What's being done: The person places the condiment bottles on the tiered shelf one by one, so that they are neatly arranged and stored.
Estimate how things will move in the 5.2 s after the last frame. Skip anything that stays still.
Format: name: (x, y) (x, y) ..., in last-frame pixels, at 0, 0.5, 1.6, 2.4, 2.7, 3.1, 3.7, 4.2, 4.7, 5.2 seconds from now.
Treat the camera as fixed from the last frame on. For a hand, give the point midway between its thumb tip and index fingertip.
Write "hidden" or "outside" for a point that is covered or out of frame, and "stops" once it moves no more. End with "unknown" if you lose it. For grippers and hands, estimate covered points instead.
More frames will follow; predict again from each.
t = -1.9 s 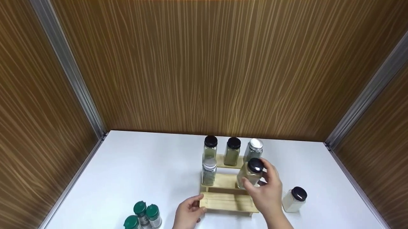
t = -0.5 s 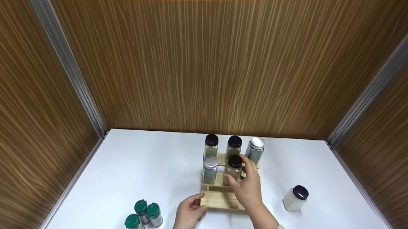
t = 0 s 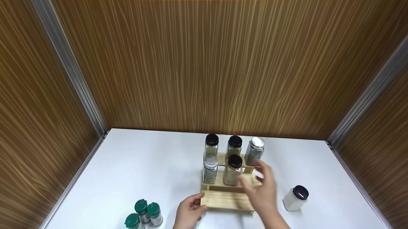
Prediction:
black-capped jar of white powder: (295, 198) (295, 198) (295, 199) (280, 195) (275, 188) (269, 180) (259, 172) (256, 172) stops
right hand: (251, 166) (303, 171) (300, 192) (284, 189) (279, 182) (274, 173) (263, 166) (260, 165) (260, 164) (278, 176)

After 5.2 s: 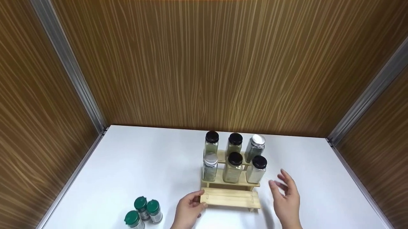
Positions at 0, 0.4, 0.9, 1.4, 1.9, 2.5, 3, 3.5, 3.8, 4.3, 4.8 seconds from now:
small green-capped spice bottle: (155, 211) (155, 211) (155, 211) (155, 211) (158, 210) (161, 209) (163, 209) (165, 208) (165, 208) (179, 198) (197, 188)
left hand: (209, 195) (210, 195) (208, 194) (203, 193) (177, 196) (173, 196) (171, 197) (172, 201) (175, 202) (190, 192) (206, 183)
right hand: (279, 173) (272, 190) (260, 193) stops

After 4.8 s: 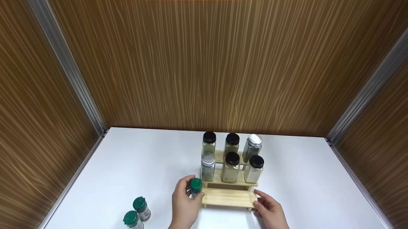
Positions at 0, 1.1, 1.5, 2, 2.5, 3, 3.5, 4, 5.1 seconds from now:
small green-capped spice bottle: (196, 188) (204, 187) stops
small green-capped spice bottle: (133, 221) (133, 221) (133, 221) (133, 221) (133, 221) (134, 222) (139, 222) (159, 206) (225, 188)
left hand: (204, 183) (211, 183) (207, 185) (177, 189) (138, 205) (141, 216) (145, 217) (164, 200) (230, 182)

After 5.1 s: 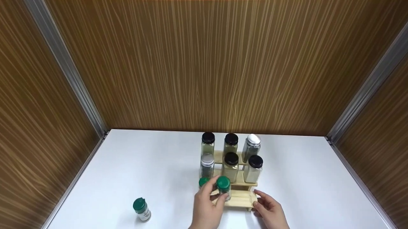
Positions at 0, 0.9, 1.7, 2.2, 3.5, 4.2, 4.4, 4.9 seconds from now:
small green-capped spice bottle: (142, 209) (142, 209) (142, 209) (142, 209) (141, 209) (149, 202) (160, 194) (194, 178)
left hand: (229, 182) (233, 185) (235, 188) (232, 192) (146, 202) (157, 196) (168, 188) (204, 173)

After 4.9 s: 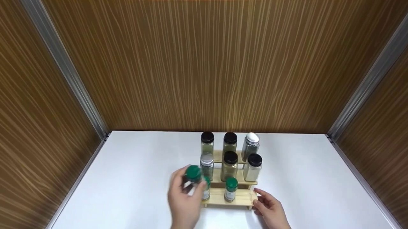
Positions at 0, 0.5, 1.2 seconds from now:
small green-capped spice bottle: (193, 177) (243, 180) (257, 192)
left hand: (203, 172) (251, 175) (264, 187)

